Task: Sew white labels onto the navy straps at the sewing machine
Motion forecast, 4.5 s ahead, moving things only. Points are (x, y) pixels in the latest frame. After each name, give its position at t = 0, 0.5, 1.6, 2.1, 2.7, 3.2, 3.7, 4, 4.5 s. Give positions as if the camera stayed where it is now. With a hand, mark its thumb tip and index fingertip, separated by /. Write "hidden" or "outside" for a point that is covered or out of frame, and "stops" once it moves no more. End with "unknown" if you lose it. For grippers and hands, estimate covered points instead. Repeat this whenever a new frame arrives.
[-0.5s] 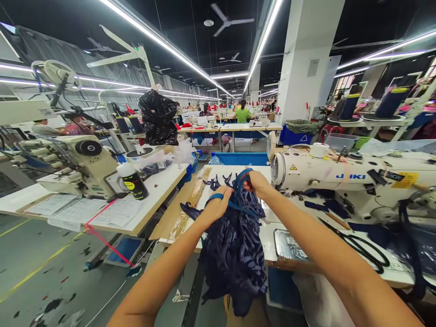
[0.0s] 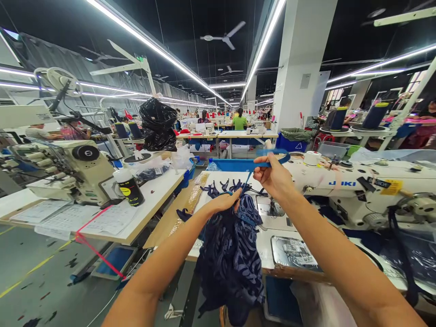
blue fabric tie strip: (251, 174) (252, 213) (235, 213) (234, 216) (228, 204) (230, 206) (237, 196) (234, 201) (239, 207)
left hand: (245, 192)/(239, 210) (240, 199)/(239, 198) (238, 201)/(239, 203) (217, 208)/(210, 217) (239, 205)/(237, 210) (233, 218)/(235, 216) (233, 196)/(238, 202) (236, 217)/(244, 207) (236, 215)/(243, 207)
right hand: (272, 147)/(258, 162) (268, 209)/(264, 227) (237, 203)/(234, 207) (256, 212)/(259, 217) (233, 215)/(234, 215) (237, 207)/(242, 212) (234, 209)/(242, 214) (234, 209)/(242, 214) (233, 215)/(247, 216)

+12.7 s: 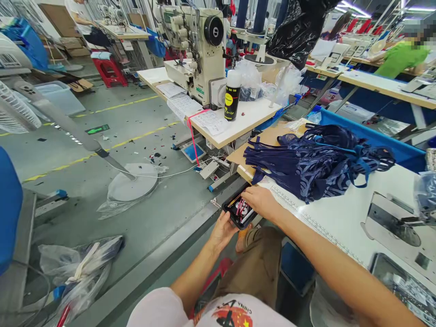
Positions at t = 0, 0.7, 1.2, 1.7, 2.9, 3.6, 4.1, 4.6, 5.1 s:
small black drawer tray: (240, 210) (231, 215) (237, 211) (239, 210) hidden hidden hidden hidden hidden
wooden pencil: hidden hidden hidden hidden (232, 114) (237, 119) (235, 119) (234, 121) (243, 113)
right hand: (244, 197)/(245, 200) (236, 205)/(235, 206) (241, 196)/(242, 198) (236, 194)/(236, 195) (227, 108)/(228, 111) (223, 119)/(225, 122) (223, 121)/(224, 124) (222, 122)/(223, 125) (227, 112)/(230, 115)

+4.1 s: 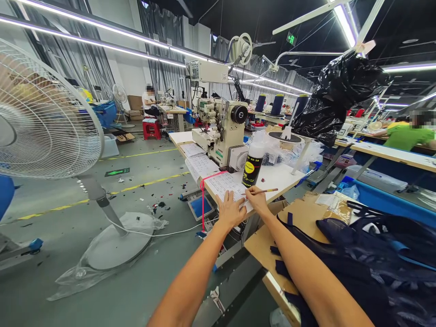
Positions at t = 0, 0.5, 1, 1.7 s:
wooden pencil: (262, 191) (260, 192) (274, 187) outside
left hand: (243, 207)/(245, 200) (243, 207)/(244, 199) (242, 206)/(244, 199) (280, 315)/(287, 310)
right hand: (246, 191)/(248, 196) (245, 192)/(247, 195) (253, 183)/(257, 188) outside

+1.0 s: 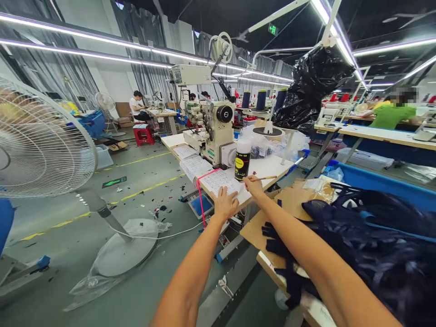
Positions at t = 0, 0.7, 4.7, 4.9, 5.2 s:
wooden pencil: (260, 178) outside hidden hidden hidden
left hand: (235, 199)/(236, 193) (271, 284)/(278, 281) unknown
right hand: (242, 177)/(246, 181) outside unknown

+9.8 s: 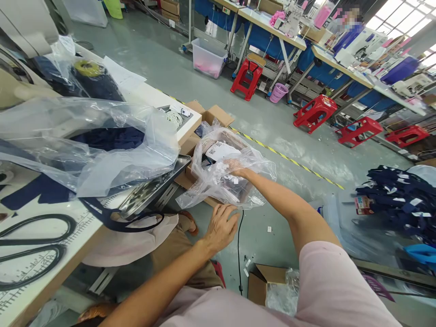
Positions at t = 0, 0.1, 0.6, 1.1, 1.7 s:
clear plastic label bag: (225, 177) (225, 175) (225, 177) (221, 197) (202, 284)
bunch of white labels: (221, 171) (220, 167) (216, 157) (207, 163) (165, 194)
left hand: (233, 220)/(240, 217) (232, 220)/(239, 218) (220, 222)/(227, 219) (212, 231)/(220, 229) (186, 273)/(194, 266)

